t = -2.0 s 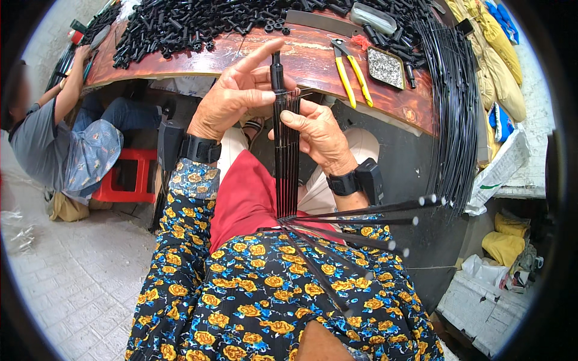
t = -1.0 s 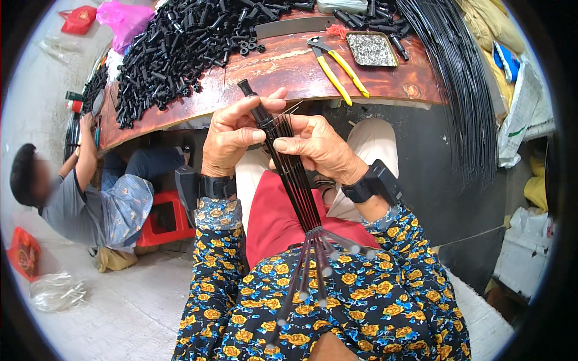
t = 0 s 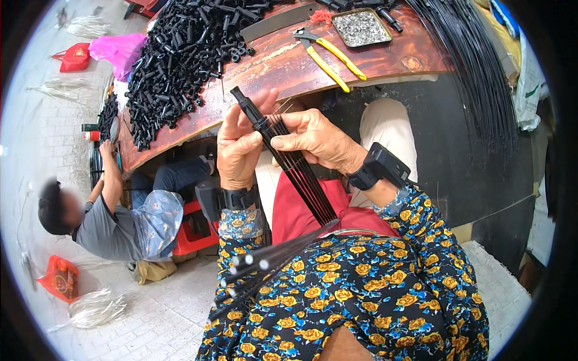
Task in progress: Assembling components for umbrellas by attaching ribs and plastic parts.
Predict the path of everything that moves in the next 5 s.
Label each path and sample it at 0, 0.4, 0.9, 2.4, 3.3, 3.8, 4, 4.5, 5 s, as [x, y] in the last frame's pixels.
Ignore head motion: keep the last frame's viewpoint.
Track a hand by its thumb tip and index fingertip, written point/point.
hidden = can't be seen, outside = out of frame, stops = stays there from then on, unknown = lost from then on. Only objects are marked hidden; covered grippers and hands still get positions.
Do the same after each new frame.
black umbrella rib assembly with plastic runner: [289, 161] [302, 152] [267, 165] [260, 176] [254, 181] [251, 181] [247, 178] [249, 175] [248, 167]
left hand: [262, 142]/[237, 99] [317, 296]/[305, 169] [239, 125]/[233, 121] [216, 142]/[219, 132] [198, 142]/[218, 139] [203, 140]/[216, 136] [190, 138]/[207, 130] [189, 147]/[219, 123] [194, 142]/[221, 120]
right hand: [276, 145]/[263, 134] [282, 131]/[270, 116] [247, 140]/[236, 127] [246, 151]/[257, 164] [231, 157]/[248, 164] [224, 156]/[236, 160] [219, 157]/[221, 147] [233, 160]/[237, 146] [234, 149]/[242, 146]

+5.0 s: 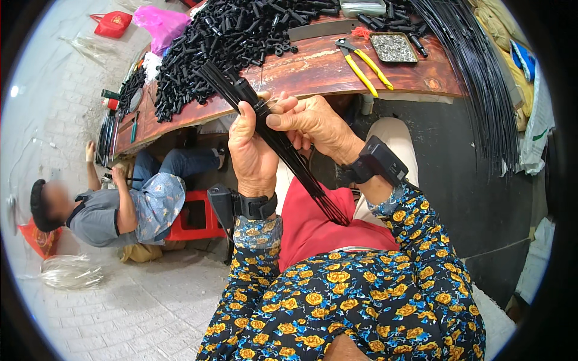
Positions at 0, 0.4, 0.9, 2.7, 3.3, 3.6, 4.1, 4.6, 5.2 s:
left hand: [234, 105]/[263, 94] [236, 105]/[267, 95] [232, 107]/[260, 97] [246, 94]/[260, 97] [245, 93]/[262, 97] [247, 94]/[263, 97] stops
right hand: [272, 119]/[275, 123] [272, 119]/[280, 127] [273, 122]/[282, 128] [265, 116]/[273, 109] [274, 106]/[275, 114] [272, 107]/[276, 113] [279, 113]/[274, 101] stops

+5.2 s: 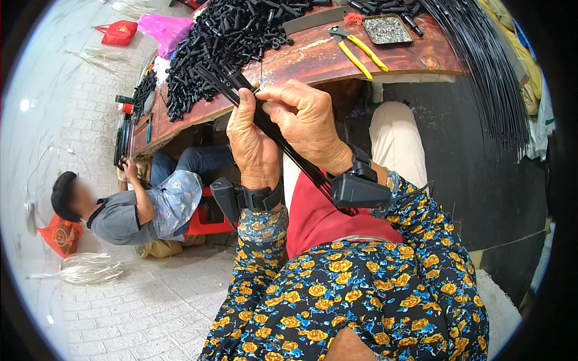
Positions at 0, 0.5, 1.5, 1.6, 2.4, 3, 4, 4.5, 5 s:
black umbrella rib assembly with plastic runner: [277, 135] [278, 135] [274, 134] [273, 134] [272, 134] [272, 134] [272, 132] [271, 136] [264, 135]
left hand: [238, 93]/[250, 93] [234, 98]/[255, 89] [231, 106]/[255, 92] [230, 106]/[255, 92] [225, 104]/[255, 91] [228, 105]/[258, 92] [232, 102]/[261, 87] [229, 111]/[272, 93] [224, 120]/[262, 95]
right hand: [270, 106]/[263, 95] [269, 111]/[279, 105] [270, 111]/[273, 111] [270, 111]/[273, 110] [266, 115]/[280, 117] [269, 110]/[276, 84] [269, 110]/[271, 102] [272, 118]/[277, 105] [266, 131]/[262, 116]

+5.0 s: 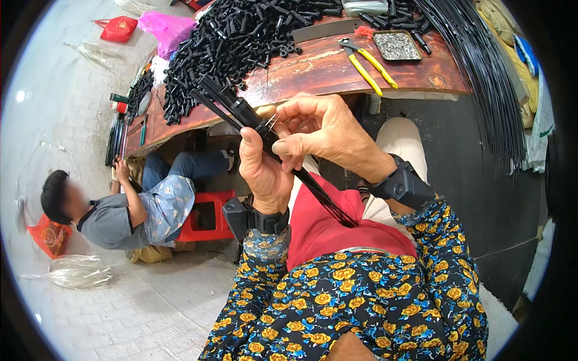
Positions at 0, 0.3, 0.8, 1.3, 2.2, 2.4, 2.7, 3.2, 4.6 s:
black umbrella rib assembly with plastic runner: [275, 148] [268, 152] [270, 145] [261, 168] [264, 153] [270, 154] [276, 152] [279, 151] [284, 158]
yellow-handled pliers: [365, 63] [365, 63] [365, 63] [358, 59] [324, 135] [313, 129] [316, 126] [321, 120] [345, 161]
left hand: [233, 130]/[272, 106] [234, 133]/[270, 104] [233, 130]/[275, 128] [221, 145]/[255, 151] [215, 131]/[275, 108] [219, 130]/[280, 110] [225, 125]/[286, 109] [226, 124]/[293, 107] [303, 158]/[311, 126]
right hand: [278, 145]/[273, 128] [278, 134]/[276, 119] [278, 130]/[282, 133] [370, 86]/[372, 73] [354, 142]/[328, 116] [337, 138]/[317, 101] [339, 133]/[319, 95] [353, 119]/[324, 87] [378, 206]/[360, 191]

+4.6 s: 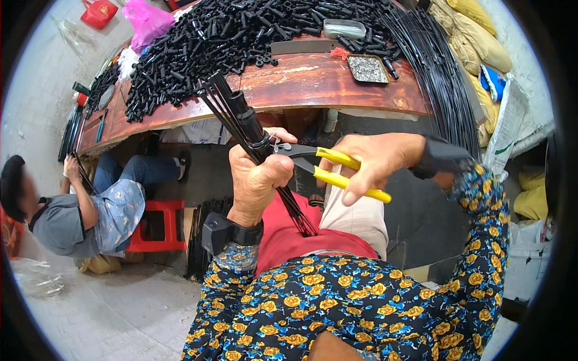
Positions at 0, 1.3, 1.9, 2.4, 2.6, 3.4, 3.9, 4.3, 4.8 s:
black umbrella rib assembly with plastic runner: [265, 160] [273, 157] [276, 156] [279, 153] [267, 153] [255, 151] [257, 151] [266, 157] [276, 153]
yellow-handled pliers: [325, 165] [335, 154] [337, 148] [333, 133] [317, 138] [304, 122] [307, 123] [327, 121] [339, 129]
left hand: [290, 159]/[290, 132] [248, 142]/[305, 129] [231, 118]/[309, 134] [228, 114]/[304, 121] [215, 116]/[290, 115] [206, 118]/[274, 105] [209, 119]/[276, 105] [210, 145]/[264, 100] [306, 144]/[301, 122]
right hand: [355, 207]/[332, 196] [362, 188]/[361, 173] [371, 170]/[370, 152] [372, 146]/[373, 130] [346, 149]/[349, 135] [326, 129]/[316, 90] [333, 122]/[325, 97] [354, 128]/[348, 103] [367, 143]/[350, 104]

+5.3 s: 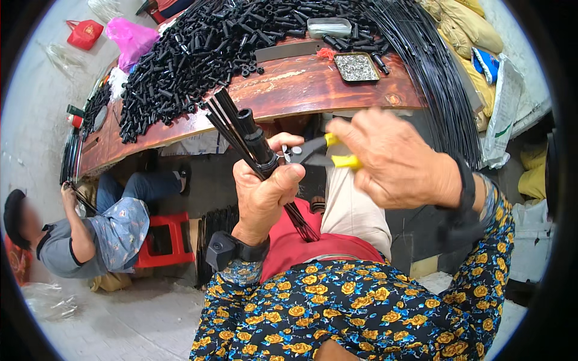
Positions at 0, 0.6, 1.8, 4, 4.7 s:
black umbrella rib assembly with plastic runner: [267, 169] [275, 171] [273, 162] [260, 147] [268, 158]
yellow-handled pliers: [331, 151] [338, 152] [323, 144] [357, 47] [362, 90]
left hand: [301, 170]/[296, 140] [307, 169]/[300, 132] [224, 129]/[297, 122] [224, 120]/[277, 114] [277, 132]/[276, 108]
right hand: [358, 174]/[341, 137] [357, 167]/[345, 137] [340, 160]/[326, 113] [357, 63]/[357, 59] [334, 110]/[325, 93]

